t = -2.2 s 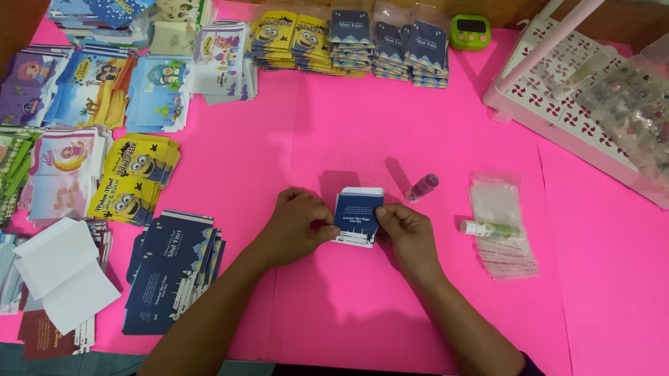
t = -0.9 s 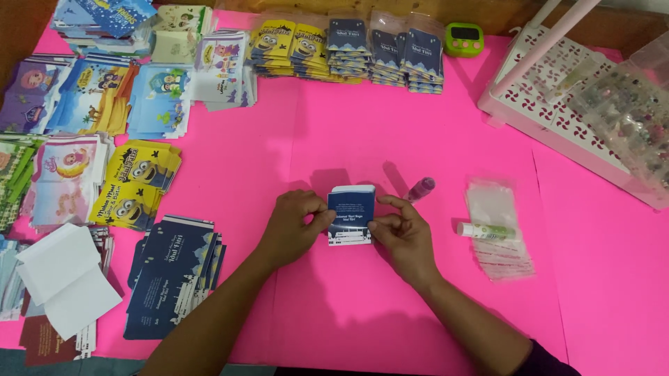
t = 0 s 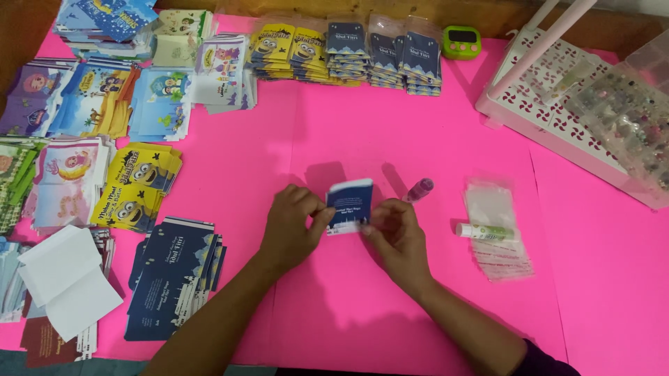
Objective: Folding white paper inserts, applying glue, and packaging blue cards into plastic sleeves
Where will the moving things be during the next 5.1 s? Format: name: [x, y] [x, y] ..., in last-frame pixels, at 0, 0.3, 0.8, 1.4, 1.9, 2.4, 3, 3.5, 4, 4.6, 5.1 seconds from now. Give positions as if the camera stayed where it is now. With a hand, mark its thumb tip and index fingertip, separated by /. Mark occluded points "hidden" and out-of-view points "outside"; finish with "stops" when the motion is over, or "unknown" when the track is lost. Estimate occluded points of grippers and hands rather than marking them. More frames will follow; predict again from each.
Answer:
stack of folded navy envelopes: [348, 207] [353, 217] [349, 223] [343, 231] [338, 221] [346, 234] [344, 231] [342, 231] [346, 227] [351, 226] [346, 224]
left hand: [329, 209]/[321, 218] [344, 216]/[334, 229] [342, 235]/[341, 230] [325, 227]/[338, 214] [347, 247]/[371, 213] [328, 229]/[352, 200] [321, 241]/[348, 197] [332, 273]/[329, 231] [320, 253]/[324, 243] [345, 228]/[345, 206] [344, 216]/[342, 201]
right hand: [365, 228]/[379, 212] [420, 225]/[402, 229] [349, 249]/[356, 223] [356, 253]/[348, 244] [357, 260]/[354, 251] [353, 249]/[359, 246] [352, 250]/[350, 237] [352, 251]/[347, 237] [356, 248]/[352, 234] [489, 202]/[506, 179] [509, 180]/[509, 175]

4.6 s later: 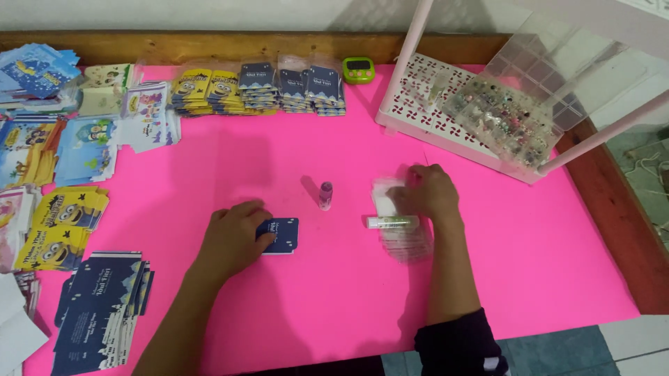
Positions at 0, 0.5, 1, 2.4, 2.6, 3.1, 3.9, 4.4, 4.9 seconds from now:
stack of folded navy envelopes: [276, 235] [272, 234] [265, 224] [256, 257] [261, 253] [252, 205] [241, 200] [264, 212] [237, 203]
clear plastic sleeve: [395, 204] [400, 197] [401, 164] [282, 261] [289, 262] [292, 259] stops
left hand: [269, 237]/[269, 217] [269, 227]/[267, 214] [257, 219]/[261, 199] [266, 257]/[261, 254] [269, 250]/[264, 250] [239, 212]/[251, 199] [233, 208]/[209, 173] [255, 222]/[239, 179] [232, 208]/[225, 208]
right hand: [393, 195]/[407, 174] [412, 175]/[412, 171] [442, 153]/[449, 137] [288, 248]/[281, 257] [288, 249]/[283, 251] [291, 247]/[293, 243] [289, 255]/[288, 214] [289, 247]/[289, 209] [288, 243]/[287, 213]

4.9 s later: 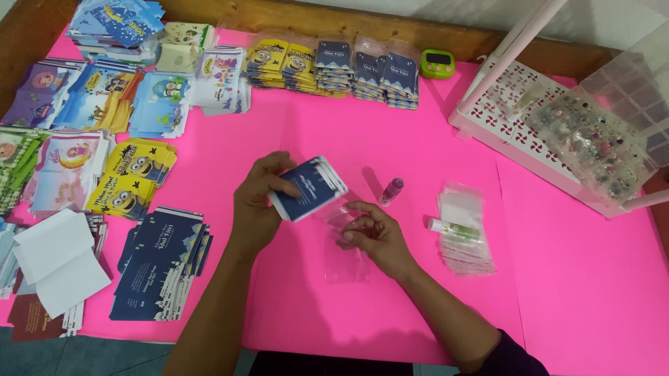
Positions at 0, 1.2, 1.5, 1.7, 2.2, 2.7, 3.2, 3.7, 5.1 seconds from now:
stack of folded navy envelopes: [308, 189] [326, 216] [330, 210] [326, 209] [323, 220] [320, 228] [318, 230] [316, 231] [333, 232]
clear plastic sleeve: [344, 247] [354, 253] [353, 249] [350, 250] [352, 259] [346, 265] [341, 267] [342, 266] [342, 259]
left hand: [302, 193]/[297, 192] [314, 211]/[322, 218] [294, 182]/[309, 164] [310, 201]/[316, 179] [305, 198]/[322, 193] [315, 204]/[326, 201] [316, 205]/[322, 200] [315, 208]/[320, 202] [326, 209]/[336, 202]
right hand: [343, 236]/[346, 205] [348, 235]/[355, 202] [349, 229]/[356, 199] [348, 230]/[354, 201] [348, 227]/[342, 221] [350, 227]/[344, 223] [347, 235]/[348, 207] [346, 235]/[350, 208] [346, 238]/[349, 202]

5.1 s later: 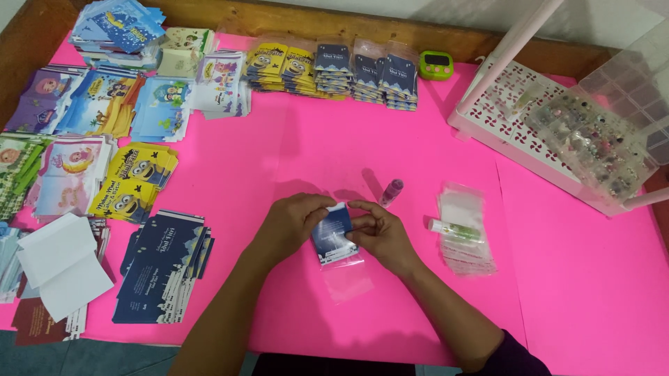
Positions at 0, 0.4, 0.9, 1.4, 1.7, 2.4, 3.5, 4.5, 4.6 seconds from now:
stack of folded navy envelopes: [332, 234] [339, 225] [344, 242] [348, 242] [350, 241] [343, 224] [344, 213] [347, 218] [343, 223]
clear plastic sleeve: [341, 261] [347, 250] [348, 251] [349, 241] [350, 234] [341, 215] [344, 205] [350, 209] [346, 212]
left hand: [325, 211]/[334, 203] [331, 206]/[337, 203] [335, 225]/[340, 220] [339, 223]/[340, 217] [335, 224]/[336, 214] [330, 211]/[334, 200] [334, 217]/[320, 169] [331, 239]/[337, 186] [330, 237]/[335, 196]
right hand: [345, 239]/[348, 204] [344, 242]/[338, 220] [344, 243]/[340, 222] [343, 236]/[343, 211] [344, 233]/[345, 205] [340, 240]/[339, 217] [346, 230]/[347, 210] [356, 216]/[350, 221] [353, 220]/[349, 227]

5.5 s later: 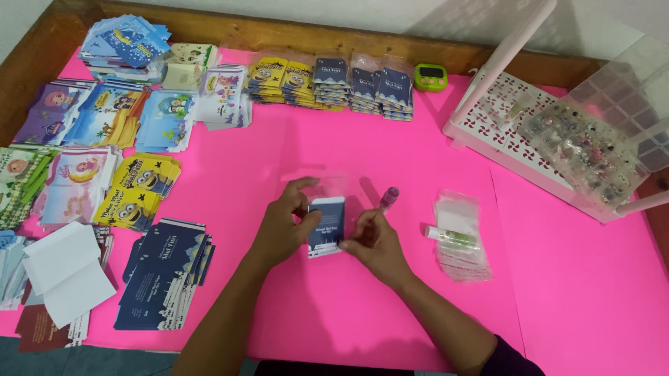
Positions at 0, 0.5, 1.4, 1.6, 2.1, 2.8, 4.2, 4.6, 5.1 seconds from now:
stack of folded navy envelopes: [326, 227] [345, 224] [336, 215] [338, 212] [338, 209] [349, 117] [365, 80] stops
clear plastic sleeve: [327, 217] [346, 218] [336, 206] [340, 202] [342, 199] [349, 111] [366, 75] stops
unfolded navy envelope blanks with white backs: [161, 274] [161, 274] [161, 274] [161, 274] [161, 274] [161, 274] [161, 274] [161, 274] [172, 260]
left hand: [316, 215]/[315, 186] [351, 249]/[348, 193] [319, 210]/[304, 170] [324, 228]/[325, 216] [319, 219]/[322, 212] [339, 132]/[330, 114] [275, 162]/[273, 151] [175, 244]/[159, 217] [153, 219]/[148, 216]
right hand: [341, 247]/[354, 230] [327, 268]/[339, 235] [346, 236]/[349, 214] [346, 235]/[351, 216] [344, 235]/[350, 214] [348, 238]/[344, 225] [341, 240]/[338, 233] stops

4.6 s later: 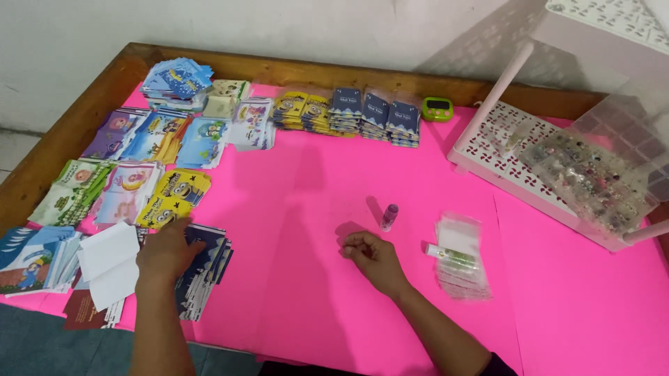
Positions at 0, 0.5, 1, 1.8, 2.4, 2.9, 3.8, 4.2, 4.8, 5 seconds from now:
unfolded navy envelope blanks with white backs: [199, 266] [198, 257] [272, 227] [326, 217] [319, 216] [321, 215] [347, 225] [351, 219] stops
purple glue stick: [389, 217] [389, 217] [389, 217] [389, 217] [389, 217] [389, 218] [390, 213] [375, 226] [355, 237] [351, 240]
left hand: [201, 247]/[190, 222] [185, 225]/[181, 222] [278, 207]/[284, 196] [307, 201]/[306, 177] [304, 201]/[299, 179] [302, 202]/[300, 181] [310, 223]/[326, 219] [337, 234]/[339, 217] [327, 223]/[339, 208] [326, 224]/[338, 209]
right hand: [346, 250]/[344, 241] [347, 250]/[343, 242] [350, 252]/[347, 239] [349, 252]/[350, 227] [371, 243]/[394, 238] [381, 232]/[410, 198] [390, 221]/[397, 209] [374, 234]/[398, 212] [353, 244]/[363, 224] [352, 248]/[357, 228]

